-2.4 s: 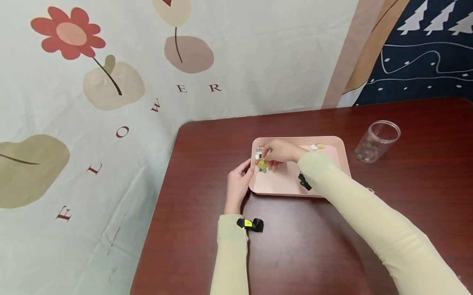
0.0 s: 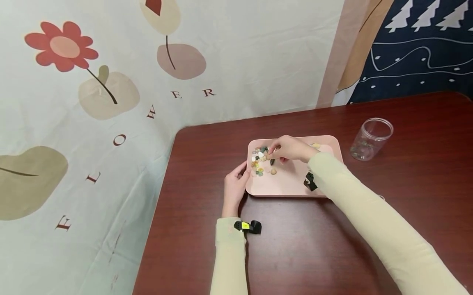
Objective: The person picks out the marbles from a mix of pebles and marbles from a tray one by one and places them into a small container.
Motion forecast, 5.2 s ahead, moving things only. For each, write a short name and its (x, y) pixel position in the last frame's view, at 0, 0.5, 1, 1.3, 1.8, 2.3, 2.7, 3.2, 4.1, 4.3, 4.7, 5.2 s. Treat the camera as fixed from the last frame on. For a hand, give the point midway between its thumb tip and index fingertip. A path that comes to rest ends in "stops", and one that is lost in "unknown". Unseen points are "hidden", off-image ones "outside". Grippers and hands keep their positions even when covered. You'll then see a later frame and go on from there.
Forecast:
small pale translucent marble: (267, 156) (276, 154) (283, 158) (284, 160) (287, 160) (297, 155) (308, 149) (326, 141) (352, 134) (354, 133) (362, 132) (370, 132)
right hand: (263, 157) (270, 156) (278, 160) (279, 163) (281, 162) (291, 157) (303, 151) (320, 142) (345, 135) (348, 134) (356, 133) (363, 132)

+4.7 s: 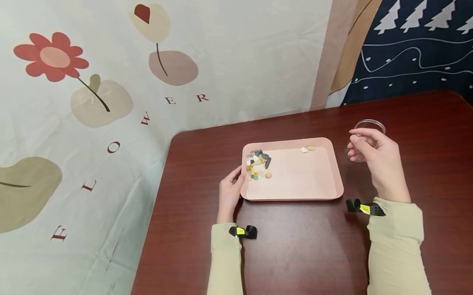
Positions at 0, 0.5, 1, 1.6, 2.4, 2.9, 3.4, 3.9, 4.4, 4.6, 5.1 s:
small pale translucent marble: (353, 134) (360, 134) (365, 134) (368, 134) (371, 136) (372, 136) hidden hidden hidden hidden hidden
right hand: (347, 135) (354, 134) (359, 134) (362, 134) (366, 135) stops

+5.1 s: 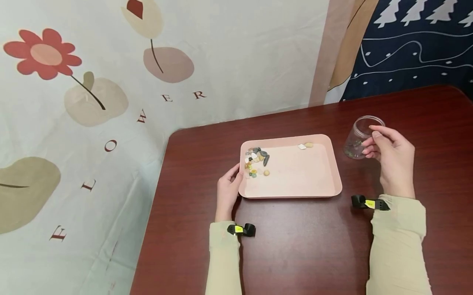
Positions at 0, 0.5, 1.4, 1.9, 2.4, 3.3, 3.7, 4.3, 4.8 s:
right hand: (368, 131) (364, 131) (334, 135) (306, 143) (287, 145) (255, 158) (247, 163) (242, 168) (241, 171)

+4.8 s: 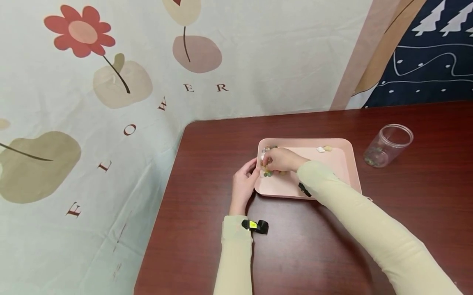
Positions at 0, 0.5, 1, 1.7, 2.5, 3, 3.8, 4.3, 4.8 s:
small yellow marble: (265, 166) (265, 166) (266, 164) (274, 157) (284, 154) (295, 154) (313, 151) (323, 149) (332, 145)
right hand: (258, 168) (258, 168) (260, 165) (268, 158) (278, 156) (290, 156) (307, 153) (316, 151) (326, 146)

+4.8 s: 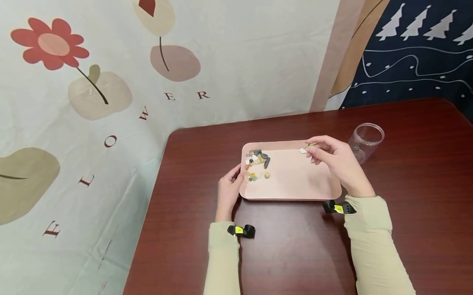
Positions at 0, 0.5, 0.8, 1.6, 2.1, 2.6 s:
small yellow marble: (309, 145) (326, 138) (337, 136) (367, 129) (371, 132) hidden
right hand: (303, 146) (321, 139) (333, 137) (362, 131) (366, 132) (368, 138)

